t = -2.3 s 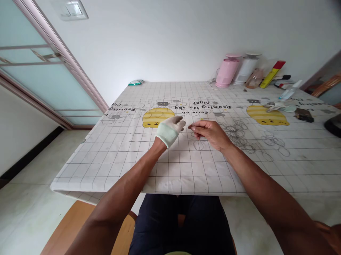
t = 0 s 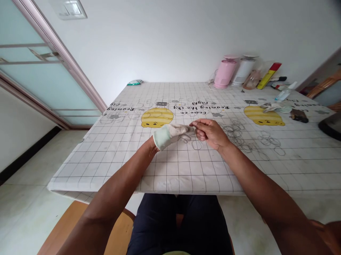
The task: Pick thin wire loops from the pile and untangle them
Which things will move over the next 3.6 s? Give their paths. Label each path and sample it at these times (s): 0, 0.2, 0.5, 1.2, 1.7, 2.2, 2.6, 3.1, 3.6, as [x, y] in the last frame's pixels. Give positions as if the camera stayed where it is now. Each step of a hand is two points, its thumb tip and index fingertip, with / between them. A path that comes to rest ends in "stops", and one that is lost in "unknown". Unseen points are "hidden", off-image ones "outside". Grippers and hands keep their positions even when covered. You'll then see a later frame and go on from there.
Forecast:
thin wire loop: [191, 132] [194, 133] [194, 131] [191, 134] [192, 133] [186, 125] [185, 130] [182, 123] [187, 132]
right hand: [193, 123]/[191, 126] [195, 121]/[193, 124] [200, 117]/[197, 121] [190, 123]/[190, 128] [195, 121]/[194, 126] [193, 122]/[188, 125] [186, 128]/[183, 132] [191, 126]/[187, 129] [195, 122]/[189, 125]

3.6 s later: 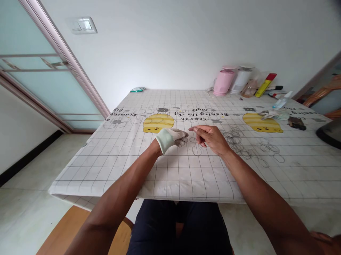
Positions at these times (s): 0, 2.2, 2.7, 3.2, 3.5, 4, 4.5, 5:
thin wire loop: [188, 137] [146, 132] [150, 125] [150, 123] stops
small tangle of thin wire loops: [198, 147] [192, 151] [191, 152] [191, 151] [194, 150] [205, 143] [199, 144] [205, 140]
left hand: [187, 134]/[188, 137] [141, 134]/[143, 133] [145, 130]/[146, 129] [145, 128]/[147, 123] [145, 130]/[146, 126] [153, 132]/[153, 128] [181, 132]/[182, 133] [180, 132]/[182, 132]
right hand: [195, 129]/[189, 131] [187, 134]/[185, 143] [185, 137]/[185, 146] [185, 136]/[185, 146] [188, 134]/[186, 144] [218, 113]/[213, 120] [200, 135]/[201, 137] [202, 131]/[203, 133]

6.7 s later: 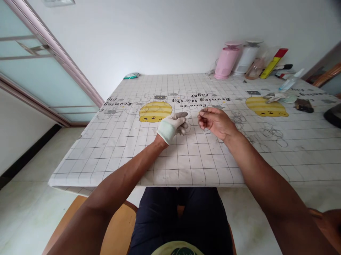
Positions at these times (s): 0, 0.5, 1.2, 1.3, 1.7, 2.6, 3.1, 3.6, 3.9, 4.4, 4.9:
small tangle of thin wire loops: [200, 126] [195, 128] [189, 129] [189, 129] [189, 129] [191, 129] [190, 132] [191, 133] [191, 130] [192, 128] [193, 127]
left hand: [187, 118]/[188, 115] [190, 118]/[193, 119] [188, 116]/[188, 119] [188, 117]/[188, 119] [188, 116]/[187, 119] [190, 121]/[190, 124] [184, 123]/[189, 118] [188, 126]/[193, 122] [185, 122]/[189, 117] [185, 123]/[190, 116] [188, 123]/[191, 115]
right hand: [199, 114]/[201, 115] [193, 120]/[197, 121] [190, 124]/[191, 127] [189, 125]/[191, 128] [189, 123]/[190, 127] [192, 115]/[191, 120] [192, 120]/[191, 125] [193, 118]/[192, 125] [191, 119]/[191, 113] [196, 117]/[190, 118] [200, 110]/[194, 113]

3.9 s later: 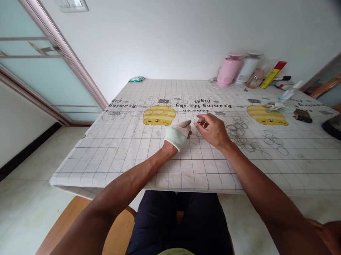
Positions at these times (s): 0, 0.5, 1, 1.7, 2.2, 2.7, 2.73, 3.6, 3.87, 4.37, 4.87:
left hand: [189, 126]/[192, 121] [189, 128]/[193, 121] [192, 127]/[194, 120] [198, 129]/[198, 128] [200, 127]/[199, 127] [196, 123]/[197, 125] [196, 123]/[196, 125] [187, 125]/[189, 130] [187, 122]/[190, 126] [190, 128]/[188, 131] [185, 122]/[187, 125]
right hand: [195, 124]/[195, 118] [199, 122]/[193, 123] [204, 116]/[198, 118] [204, 114]/[201, 118] [201, 115]/[199, 119] [199, 118]/[198, 122] [198, 119]/[198, 123] [189, 132]/[189, 136] [191, 130]/[190, 133] [198, 126]/[197, 129] [197, 124]/[196, 127]

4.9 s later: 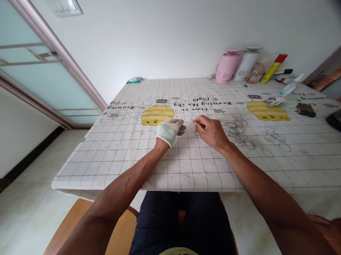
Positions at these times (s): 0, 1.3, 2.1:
small tangle of thin wire loops: [191, 129] [188, 131] [182, 133]
right hand: [196, 123]/[195, 126] [192, 131]/[187, 133] [181, 134]/[185, 139]

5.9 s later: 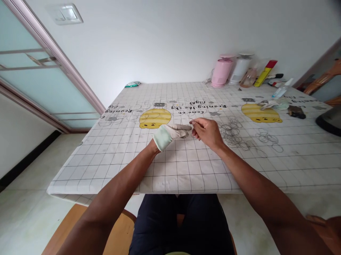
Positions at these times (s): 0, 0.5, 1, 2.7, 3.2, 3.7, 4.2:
left hand: [189, 133]/[190, 129] [191, 133]/[193, 131] [184, 128]/[188, 127] [184, 121]/[183, 132] [188, 134]/[189, 140] [181, 121]/[183, 131] unknown

